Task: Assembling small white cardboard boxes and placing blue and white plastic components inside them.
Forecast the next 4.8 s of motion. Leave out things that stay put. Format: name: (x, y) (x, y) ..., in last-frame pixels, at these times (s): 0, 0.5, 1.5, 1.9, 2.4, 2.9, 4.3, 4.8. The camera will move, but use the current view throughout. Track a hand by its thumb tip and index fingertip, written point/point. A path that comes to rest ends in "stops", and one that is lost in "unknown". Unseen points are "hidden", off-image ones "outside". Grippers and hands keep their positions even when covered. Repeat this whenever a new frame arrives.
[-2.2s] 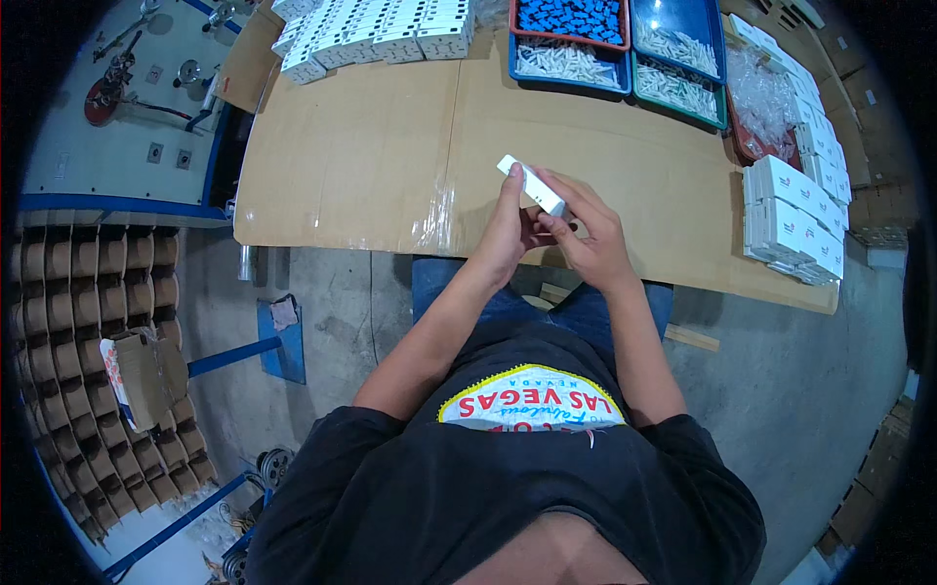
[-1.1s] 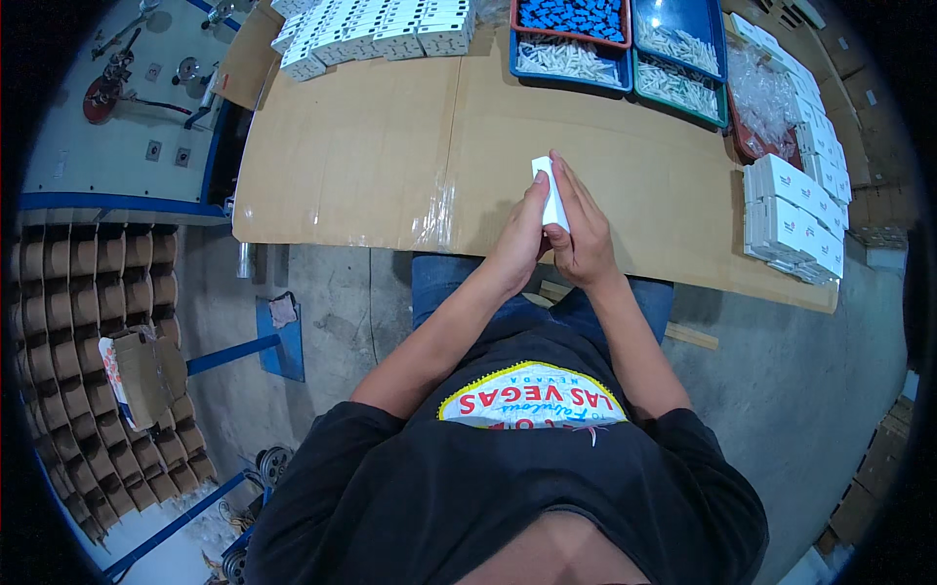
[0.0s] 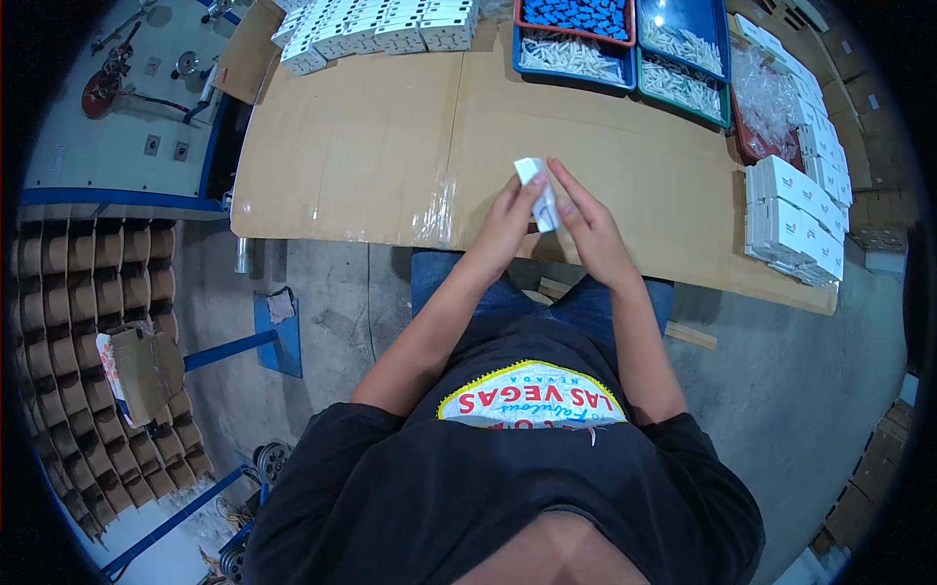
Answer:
left hand: (535, 174)/(542, 171) (507, 156)/(566, 181) (516, 168)/(549, 179) (515, 172)/(545, 179) (570, 229)/(533, 148) (515, 171)/(551, 182) (512, 183)/(555, 183) (528, 188)/(536, 166)
right hand: (562, 194)/(552, 167) (547, 224)/(546, 181) (548, 214)/(542, 178) (554, 208)/(542, 176) (567, 200)/(564, 163) (543, 224)/(561, 163) (549, 211)/(546, 172) (560, 212)/(550, 167)

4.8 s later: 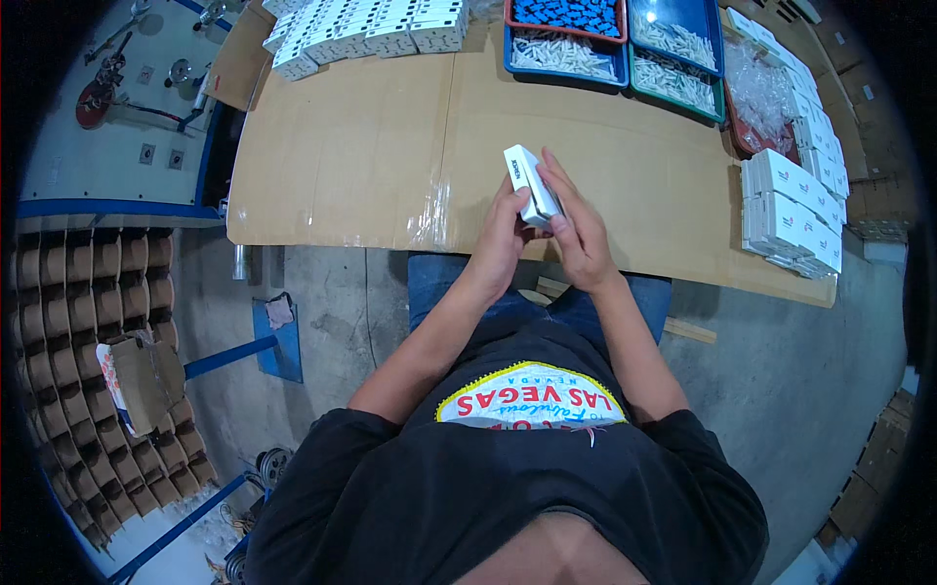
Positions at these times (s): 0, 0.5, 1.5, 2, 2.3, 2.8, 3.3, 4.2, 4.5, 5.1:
white plastic socket box base: (529, 187) (532, 196) (526, 187) (520, 186) (530, 193) (538, 187) (508, 204) stops
white plastic socket box cover: (537, 186) (540, 193) (533, 186) (531, 181) (542, 192) (549, 185) (511, 201) stops
left hand: (521, 188)/(529, 166) (546, 231)/(507, 146) (528, 205)/(512, 165) (499, 164)/(523, 163) (516, 175)/(544, 182) (510, 179)/(543, 180) (476, 170)/(520, 183) (482, 184)/(521, 190) stops
right hand: (554, 212)/(543, 167) (565, 210)/(547, 174) (540, 218)/(545, 189) (536, 222)/(547, 179) (541, 230)/(552, 169) (547, 213)/(547, 168) (531, 231)/(527, 186) (516, 222)/(512, 191) (519, 222)/(513, 194) (535, 207)/(520, 187)

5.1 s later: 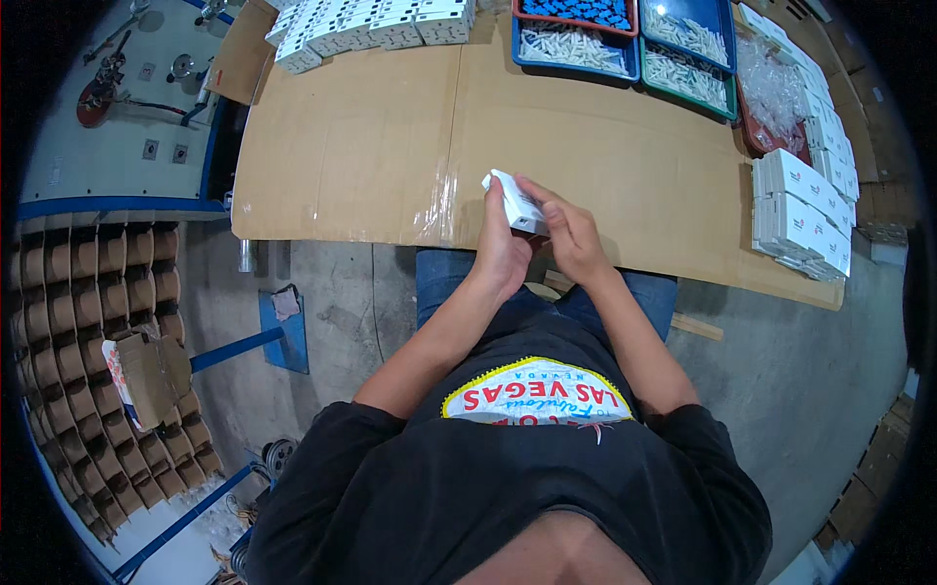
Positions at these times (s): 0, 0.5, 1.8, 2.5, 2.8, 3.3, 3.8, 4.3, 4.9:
white plastic socket box base: (514, 205) (556, 210) (544, 201) (561, 211) (537, 205) (516, 183) (513, 191) (519, 200) (522, 203)
white plastic socket box cover: (518, 200) (563, 209) (552, 196) (567, 209) (546, 204) (523, 182) (519, 189) (525, 196) (528, 196)
left hand: (492, 179)/(532, 183) (571, 256)/(551, 164) (530, 183)/(562, 185) (572, 253)/(547, 168) (527, 185)/(562, 205) (518, 184)/(537, 188) (509, 189)/(531, 195) (508, 182)/(526, 191) (512, 186)/(534, 194)
right hand: (543, 204)/(528, 184) (564, 194)/(551, 174) (555, 216)/(549, 169) (573, 199)/(561, 171) (544, 228)/(552, 182) (536, 219)/(534, 184) (535, 217)/(530, 186) (559, 200)/(544, 185) (559, 200)/(545, 192)

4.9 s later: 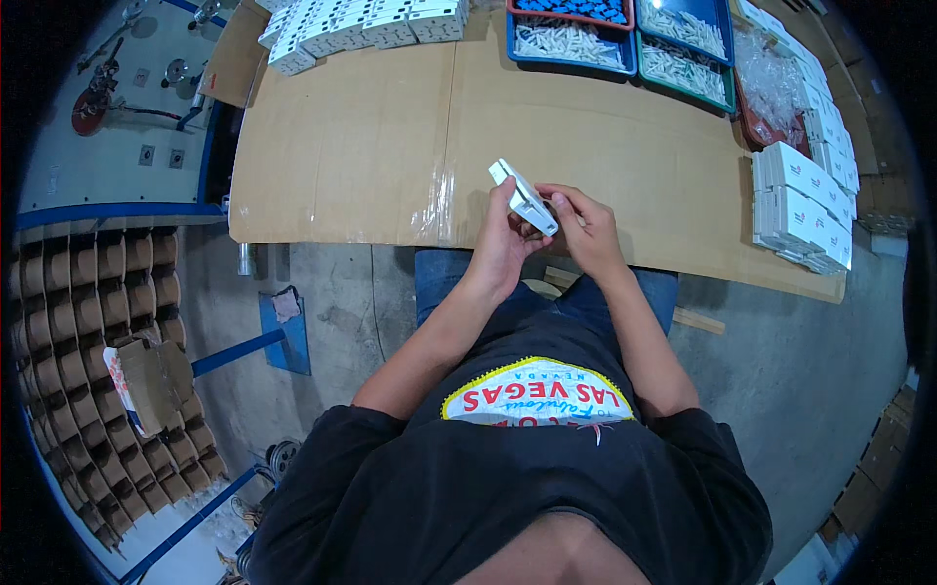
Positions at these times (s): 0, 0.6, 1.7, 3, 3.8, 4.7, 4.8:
white plastic socket box base: (521, 200) (549, 194) (522, 195) (533, 188) (539, 202) stops
white plastic socket box cover: (527, 193) (558, 191) (528, 189) (541, 188) (549, 201) stops
left hand: (510, 183)/(533, 191) (567, 234)/(525, 156) (488, 172)/(539, 182) (551, 211)/(509, 166) (519, 180)/(552, 192) (546, 206)/(530, 173) (549, 203)/(530, 170)
right hand: (558, 197)/(544, 189) (573, 192)/(554, 178) (537, 231)/(535, 183) (557, 212)/(547, 181) (553, 234)/(557, 163) (547, 211)/(548, 172) (542, 218)/(547, 172)

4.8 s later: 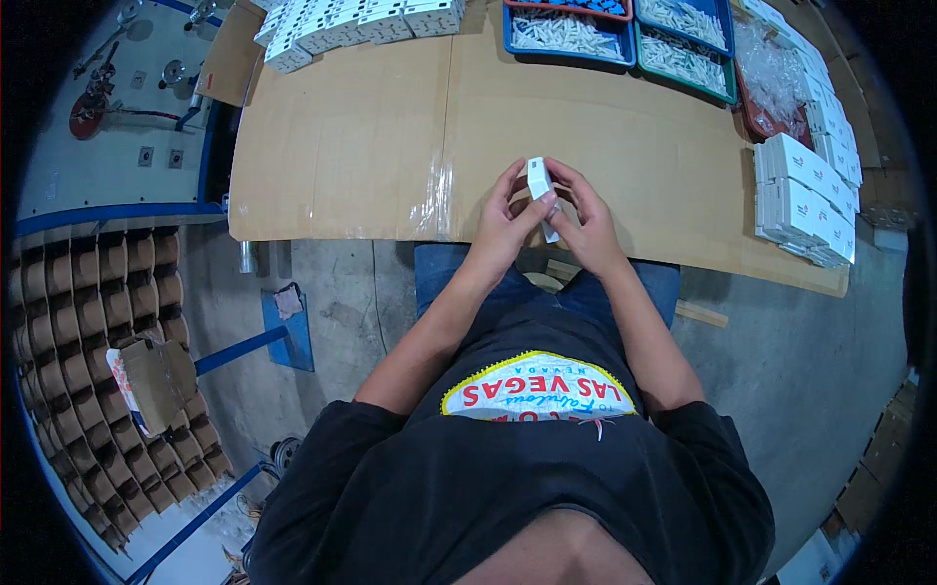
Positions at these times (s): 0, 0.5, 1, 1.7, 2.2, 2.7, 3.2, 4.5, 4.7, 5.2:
white plastic socket box base: (540, 190) (534, 184) (523, 192) (521, 187) (520, 186) (527, 194) (516, 186) (537, 196) (535, 197) (526, 199)
white plastic socket box cover: (546, 196) (539, 187) (530, 198) (537, 198) (536, 196) (535, 184) (521, 177) (541, 193) (539, 195) (531, 192)
left hand: (548, 196)/(528, 163) (545, 201)/(531, 161) (533, 195)/(520, 163) (532, 197)/(520, 166) (531, 192)/(519, 162) (507, 174)/(518, 178) (476, 164)/(514, 171) (501, 174)/(550, 192) (497, 174)/(547, 192) (494, 178)/(548, 190)
right hand: (541, 211)/(546, 164) (529, 229)/(542, 166) (533, 217)/(534, 170) (547, 204)/(540, 171) (548, 199)/(540, 165) (588, 184)/(546, 170) (586, 178)/(544, 175) (538, 209)/(533, 173) (533, 212)/(529, 173) (532, 222)/(535, 174)

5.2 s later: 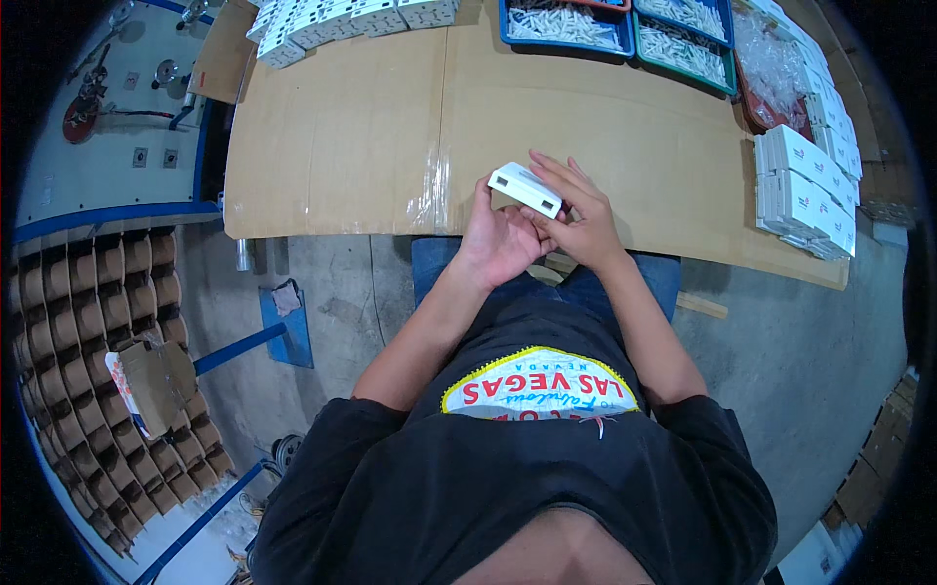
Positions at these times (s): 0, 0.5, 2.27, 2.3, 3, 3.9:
left hand: (491, 171)/(546, 181) (548, 214)/(507, 141) (532, 195)/(506, 153) (533, 196)/(506, 152) (542, 201)/(511, 150) (518, 196)/(509, 160)
right hand: (530, 215)/(533, 165) (561, 180)/(544, 161) (536, 204)/(528, 158) (538, 203)/(529, 159) (546, 202)/(539, 162) (551, 194)/(540, 162)

